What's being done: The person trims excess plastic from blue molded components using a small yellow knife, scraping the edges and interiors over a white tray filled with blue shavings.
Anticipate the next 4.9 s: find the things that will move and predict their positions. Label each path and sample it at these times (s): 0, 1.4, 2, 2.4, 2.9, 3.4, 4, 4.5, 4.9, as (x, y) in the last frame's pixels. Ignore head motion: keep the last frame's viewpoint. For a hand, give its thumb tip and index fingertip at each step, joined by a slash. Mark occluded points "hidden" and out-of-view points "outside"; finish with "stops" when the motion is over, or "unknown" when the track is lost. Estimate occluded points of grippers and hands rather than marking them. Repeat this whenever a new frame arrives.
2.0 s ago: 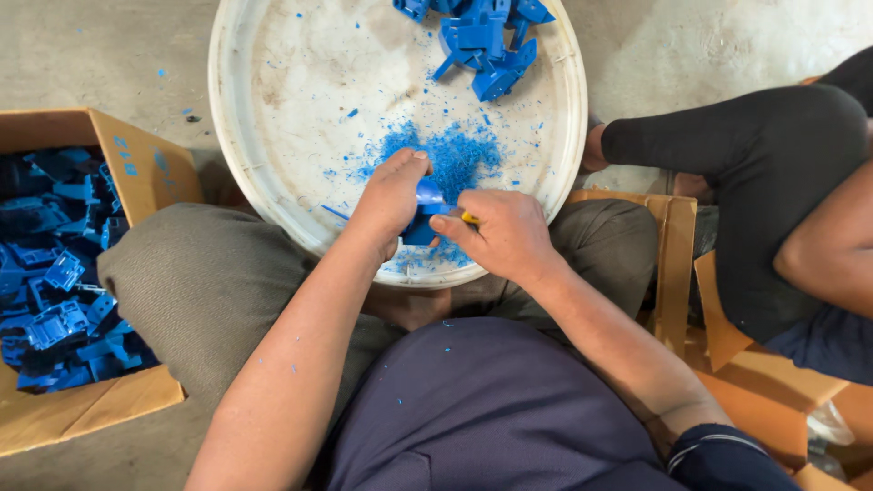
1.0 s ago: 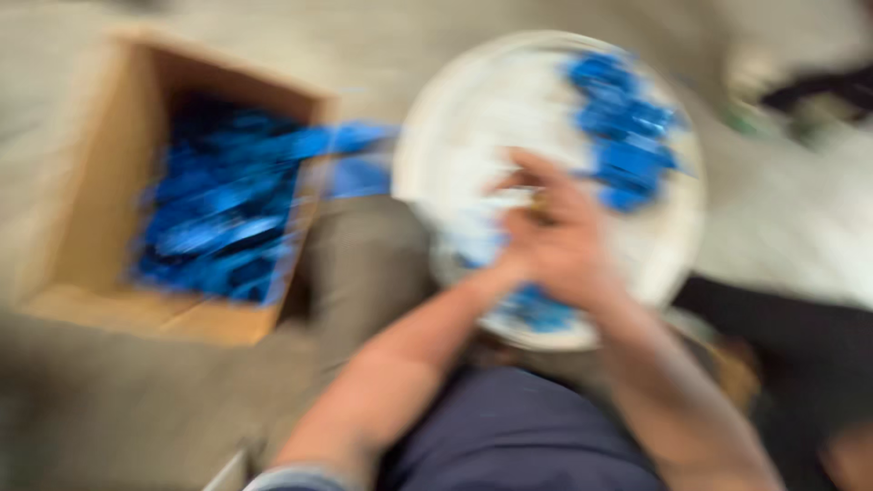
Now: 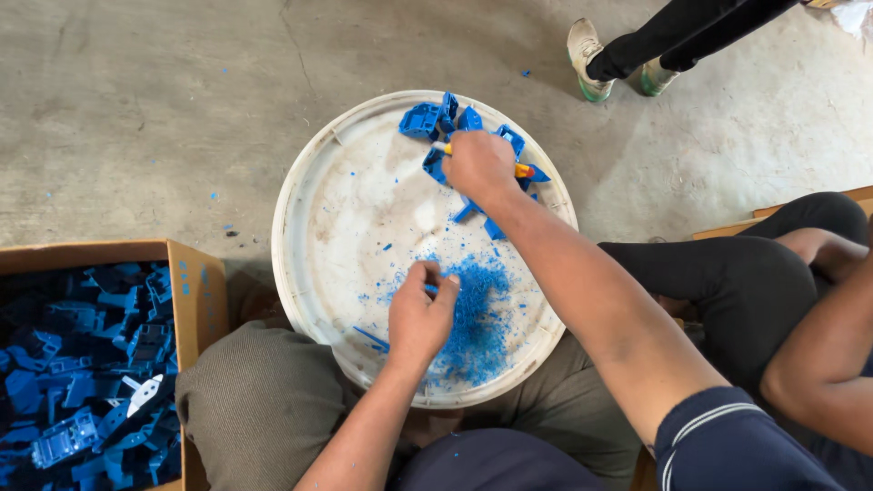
small yellow knife: (486, 160) (507, 302) (502, 291) (463, 325) (458, 324) (457, 327) (454, 334) (457, 330) (453, 337)
blue molded plastic component: (438, 164) (426, 286) (428, 296) (428, 329) stops
left hand: (454, 277)/(437, 270) (422, 284)/(413, 270) (419, 287)/(424, 278) (432, 274)/(430, 274) (438, 279)/(432, 276) (439, 279)/(433, 278) stops
right hand: (445, 163)/(459, 158) (491, 302)/(494, 296) (491, 297)/(481, 279) (450, 338)/(450, 319) (425, 378)/(455, 327) (423, 378)/(456, 329) (419, 367)/(461, 339) stops

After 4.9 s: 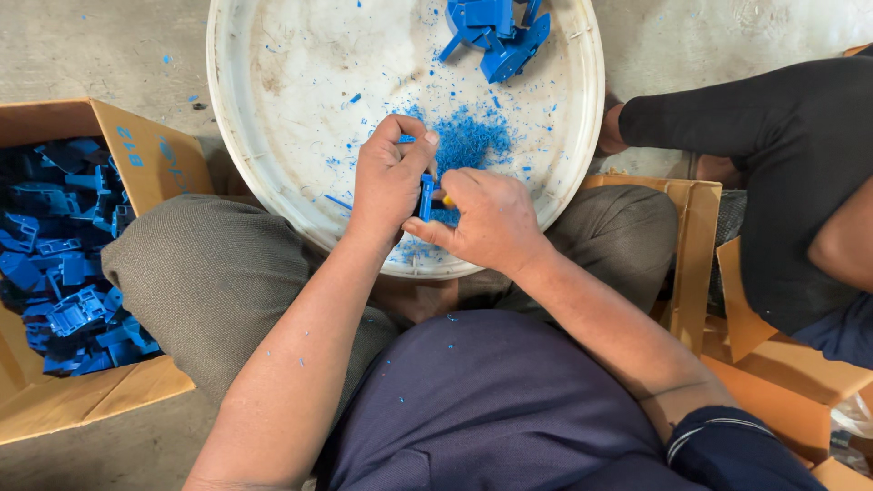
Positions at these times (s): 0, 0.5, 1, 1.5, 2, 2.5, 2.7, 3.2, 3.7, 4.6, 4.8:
small yellow knife: (446, 199) (450, 201) (447, 208) (448, 218) (484, 179) (477, 170) (477, 170) (469, 175) (466, 178) (473, 176) (468, 181)
blue molded plastic component: (426, 195) (425, 193) (426, 193) (431, 195) (440, 177) (440, 179) (439, 181) (444, 179) (443, 182) (436, 165) (441, 163)
left hand: (434, 136)/(426, 139) (433, 134)/(424, 137) (431, 134)/(421, 136) (427, 133)/(414, 133) (423, 131)/(432, 166) (429, 133)/(436, 162) (429, 134)/(435, 163) (436, 133)/(435, 169) (440, 132)/(434, 173) (426, 141)/(424, 155) (431, 159)/(425, 162)
right hand: (406, 232)/(453, 205) (407, 230)/(455, 205) (408, 228)/(454, 214) (408, 228)/(459, 224) (453, 181)/(468, 183) (434, 215)/(471, 167) (431, 219)/(473, 171) (423, 226)/(471, 184) (422, 227)/(473, 186) (436, 199)/(466, 184) (431, 198)/(466, 188)

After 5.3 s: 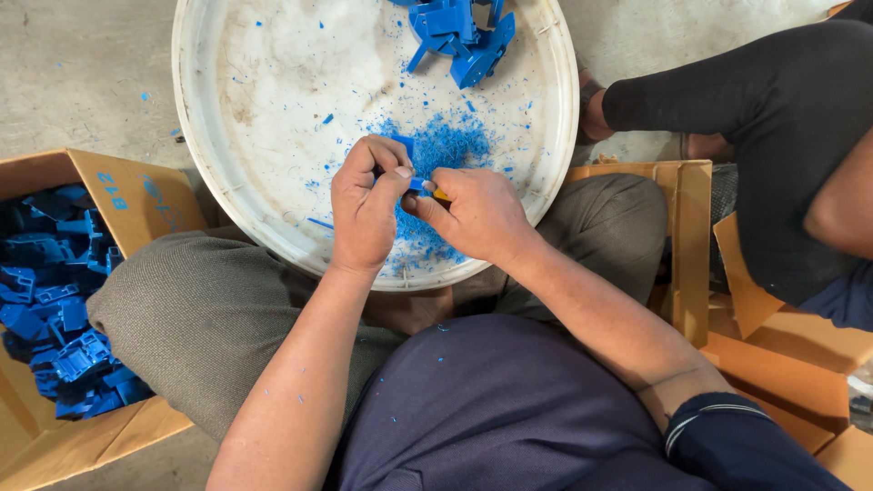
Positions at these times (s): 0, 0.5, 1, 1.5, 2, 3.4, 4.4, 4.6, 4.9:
small yellow knife: (439, 194) (443, 214) (418, 205) (417, 205) (417, 204) (437, 180) (425, 202) stops
blue molded plastic component: (411, 175) (392, 193) (398, 197) stops
left hand: (403, 175)/(394, 180) (380, 140)/(382, 169) (382, 131)/(374, 174) (386, 132)/(374, 176) (388, 131)/(376, 175) (407, 138)/(400, 168) (404, 136)/(396, 167) (404, 135)/(395, 167) (397, 130)/(392, 167)
right hand: (405, 206)/(445, 205) (418, 211)/(423, 216) (417, 207)/(414, 199) (413, 210)/(414, 199) (411, 209)/(414, 197) (399, 236)/(436, 183) (391, 238)/(437, 207) (392, 236)/(435, 211) (394, 234)/(440, 204)

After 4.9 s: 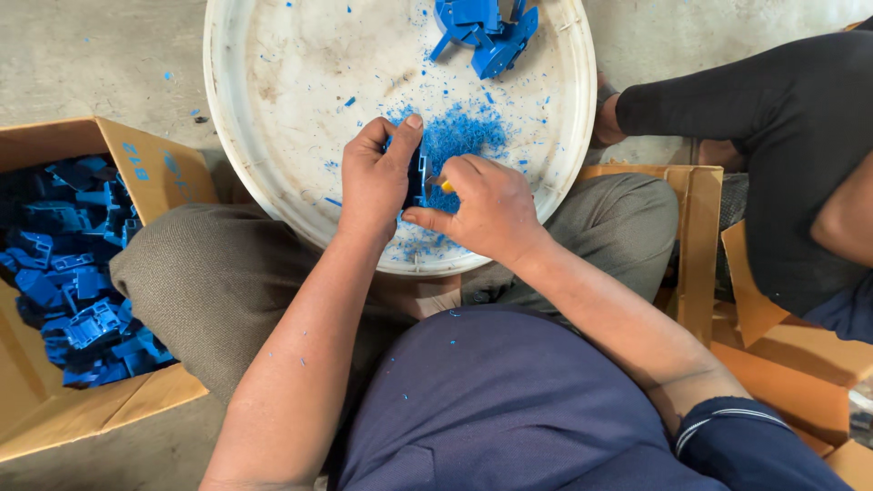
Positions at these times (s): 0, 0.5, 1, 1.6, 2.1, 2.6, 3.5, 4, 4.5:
small yellow knife: (445, 185) (441, 188) (440, 192) (445, 178) (439, 180) (439, 189) (464, 242) (495, 326) (459, 153)
blue molded plastic component: (416, 179) (416, 180) (416, 180) (412, 160) (418, 168) (419, 174) (438, 230) (465, 311) (412, 164)
left hand: (415, 118)/(407, 155) (416, 119)/(407, 158) (417, 120)/(408, 158) (387, 108)/(395, 144) (403, 112)/(398, 145) (412, 117)/(400, 149) (426, 193)/(417, 218) (454, 276)/(456, 298) (391, 117)/(391, 147)
right hand: (406, 219)/(453, 192) (402, 222)/(450, 193) (401, 222)/(452, 198) (406, 211)/(441, 183) (405, 207)/(443, 181) (403, 214)/(448, 196) (436, 250)/(467, 254) (481, 328)/(500, 336) (448, 138)/(460, 140)

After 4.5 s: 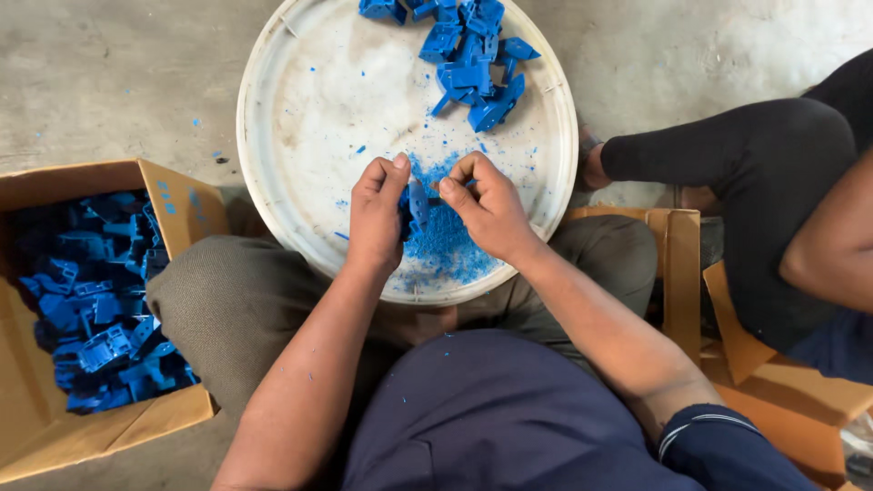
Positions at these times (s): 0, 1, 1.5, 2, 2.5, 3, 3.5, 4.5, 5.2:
small yellow knife: (456, 194) (446, 225) (467, 201) (448, 214) (448, 224) (461, 202) (459, 201) (446, 220) (463, 208)
blue molded plastic component: (415, 202) (416, 200) (420, 194) (423, 207) (422, 208) (425, 194) (426, 211) (428, 218) (429, 204)
left hand: (399, 162)/(398, 187) (403, 156)/(400, 182) (400, 153)/(409, 166) (412, 160)/(412, 179) (411, 163)/(411, 177) (419, 160)/(400, 171) (425, 165)/(417, 169) (424, 180)/(418, 177) (417, 163)/(420, 175)
right hand: (447, 181)/(457, 183) (430, 238)/(446, 224) (434, 214)/(450, 185) (416, 238)/(452, 216) (419, 236)/(459, 230) (437, 210)/(447, 211) (424, 238)/(447, 199) (415, 250)/(457, 228) (438, 219)/(451, 212)

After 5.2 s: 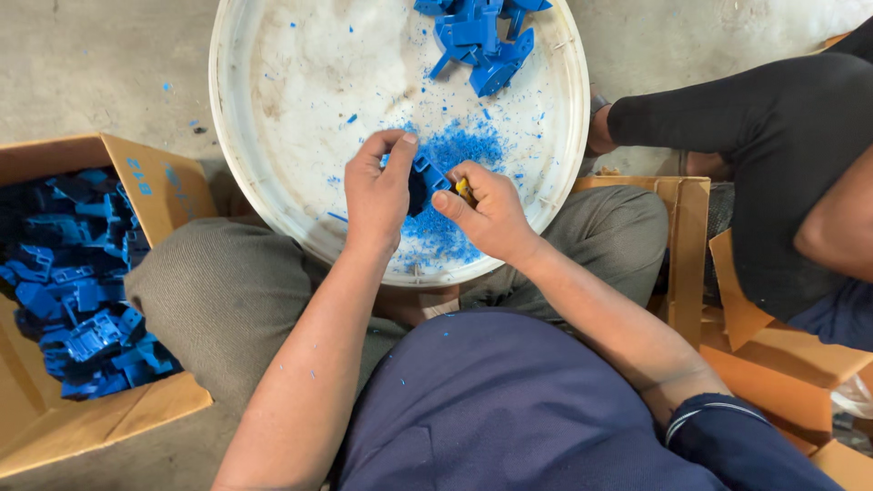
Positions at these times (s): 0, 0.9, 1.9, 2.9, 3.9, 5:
left hand: (411, 137)/(414, 150) (415, 137)/(423, 163) (416, 138)/(425, 163) (425, 142)/(424, 177) (405, 139)/(409, 165) (414, 149)/(403, 153)
right hand: (435, 200)/(449, 191) (423, 207)/(458, 171) (416, 207)/(459, 179) (418, 209)/(461, 189) (422, 201)/(458, 180) (420, 198)/(453, 183)

